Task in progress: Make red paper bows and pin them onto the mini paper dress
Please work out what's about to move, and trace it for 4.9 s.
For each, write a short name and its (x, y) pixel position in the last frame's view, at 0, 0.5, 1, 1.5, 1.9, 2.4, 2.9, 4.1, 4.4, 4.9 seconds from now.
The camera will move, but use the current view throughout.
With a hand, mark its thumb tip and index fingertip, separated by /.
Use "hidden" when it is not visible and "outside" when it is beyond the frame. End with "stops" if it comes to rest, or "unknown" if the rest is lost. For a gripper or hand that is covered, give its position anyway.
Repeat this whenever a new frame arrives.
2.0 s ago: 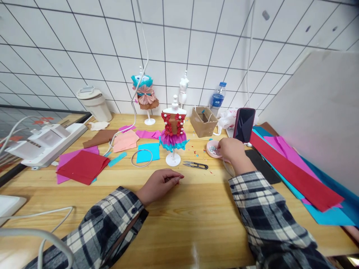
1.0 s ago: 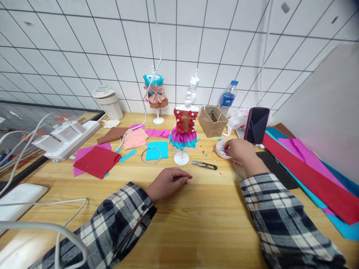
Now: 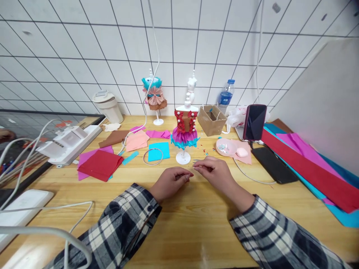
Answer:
left hand: (190, 177)/(193, 177) (191, 178)/(193, 179) (190, 175)/(192, 177) (190, 173)/(191, 178) (191, 174)/(195, 174) (185, 169)/(193, 168) (188, 172)/(189, 174) (188, 171)/(187, 177) (187, 173)/(186, 176) (188, 173)/(187, 180)
right hand: (196, 168)/(193, 169) (193, 175)/(190, 175) (193, 174)/(190, 169) (192, 173)/(190, 173) (196, 171)/(194, 169) (196, 169)/(192, 168) (192, 172)/(190, 172) (189, 174)/(189, 173) (188, 175)/(188, 168) (189, 175)/(189, 175)

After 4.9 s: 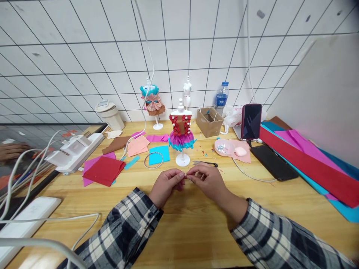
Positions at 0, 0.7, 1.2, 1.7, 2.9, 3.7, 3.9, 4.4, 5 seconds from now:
mini mannequin in red, magenta and blue paper dress: (182, 137) (182, 137) (182, 137) (182, 137) (187, 139) (190, 141) stops
left hand: (187, 174)/(186, 181) (188, 176)/(186, 179) (189, 177)/(187, 180) (181, 157)/(175, 148) (187, 161)/(188, 171) (186, 162)/(186, 171) stops
right hand: (188, 176)/(188, 176) (189, 177)/(187, 177) (188, 176)/(187, 177) (196, 161)/(195, 161) (201, 131)/(199, 130) stops

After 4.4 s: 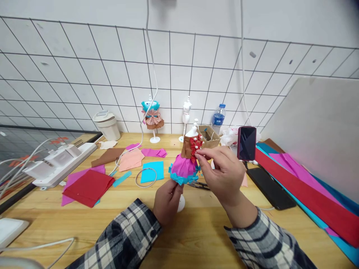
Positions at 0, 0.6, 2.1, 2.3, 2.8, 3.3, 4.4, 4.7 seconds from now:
mini mannequin in red, magenta and blue paper dress: (187, 162) (188, 163) (182, 148) stops
thin roll of tape: (146, 177) (146, 177) (146, 177) (146, 177) (147, 177) (163, 183) (171, 199) (171, 198)
left hand: (181, 184)/(181, 194) (181, 185)/(180, 196) (184, 163)/(186, 166) (185, 165)/(185, 165) (147, 188)/(143, 184) (159, 191)/(158, 194) (177, 209)/(179, 209) (178, 212)/(177, 214)
right hand: (201, 155)/(198, 154) (200, 155)/(198, 156) (198, 205)/(196, 206) (199, 201)/(198, 204) (182, 196)/(181, 197) (189, 194)/(185, 186) (183, 201)/(181, 195) (181, 206)/(184, 203)

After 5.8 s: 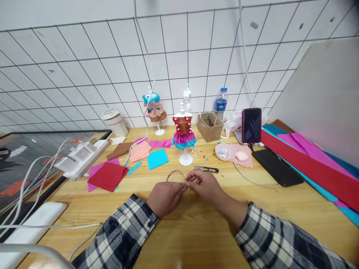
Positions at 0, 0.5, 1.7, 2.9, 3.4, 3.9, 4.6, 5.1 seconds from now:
thin roll of tape: (176, 180) (176, 178) (179, 178) (155, 165) stops
left hand: (184, 190)/(183, 192) (183, 187)/(182, 191) (179, 183)/(181, 188) (178, 177)/(178, 180) (185, 189)/(186, 194) (182, 182)/(187, 182) (184, 187)/(187, 189) (183, 184)/(184, 188)
right hand: (188, 184)/(187, 181) (187, 182)/(185, 171) (191, 187)/(186, 186) (191, 181)/(191, 183) (189, 184)/(189, 185) (189, 182)/(186, 179) (189, 184)/(187, 186) (186, 183)/(184, 186)

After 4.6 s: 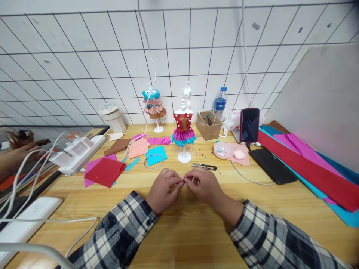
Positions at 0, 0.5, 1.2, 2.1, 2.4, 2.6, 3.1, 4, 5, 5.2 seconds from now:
small white strip of tape: (184, 181) (182, 179) (181, 178) (182, 181) (183, 181) (182, 178) (181, 180) (192, 165) hidden hidden
right hand: (187, 180)/(185, 182) (185, 180)/(182, 182) (184, 182)/(180, 181) (186, 181)/(184, 183) (186, 181)/(185, 182) (185, 181)/(183, 182) (185, 182)/(183, 181) (198, 166)/(198, 167) (223, 132)/(221, 132) (227, 147)/(224, 147)

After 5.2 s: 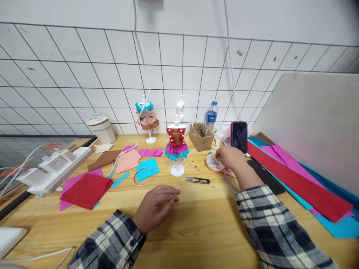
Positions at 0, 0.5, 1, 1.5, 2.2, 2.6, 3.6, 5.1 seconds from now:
right hand: (220, 159)/(217, 159) (218, 163)/(214, 162) (218, 164)/(215, 162) (219, 160)/(216, 160) (219, 162)/(214, 160) (218, 160)/(215, 159) (194, 182)/(192, 183) (181, 200)/(181, 198)

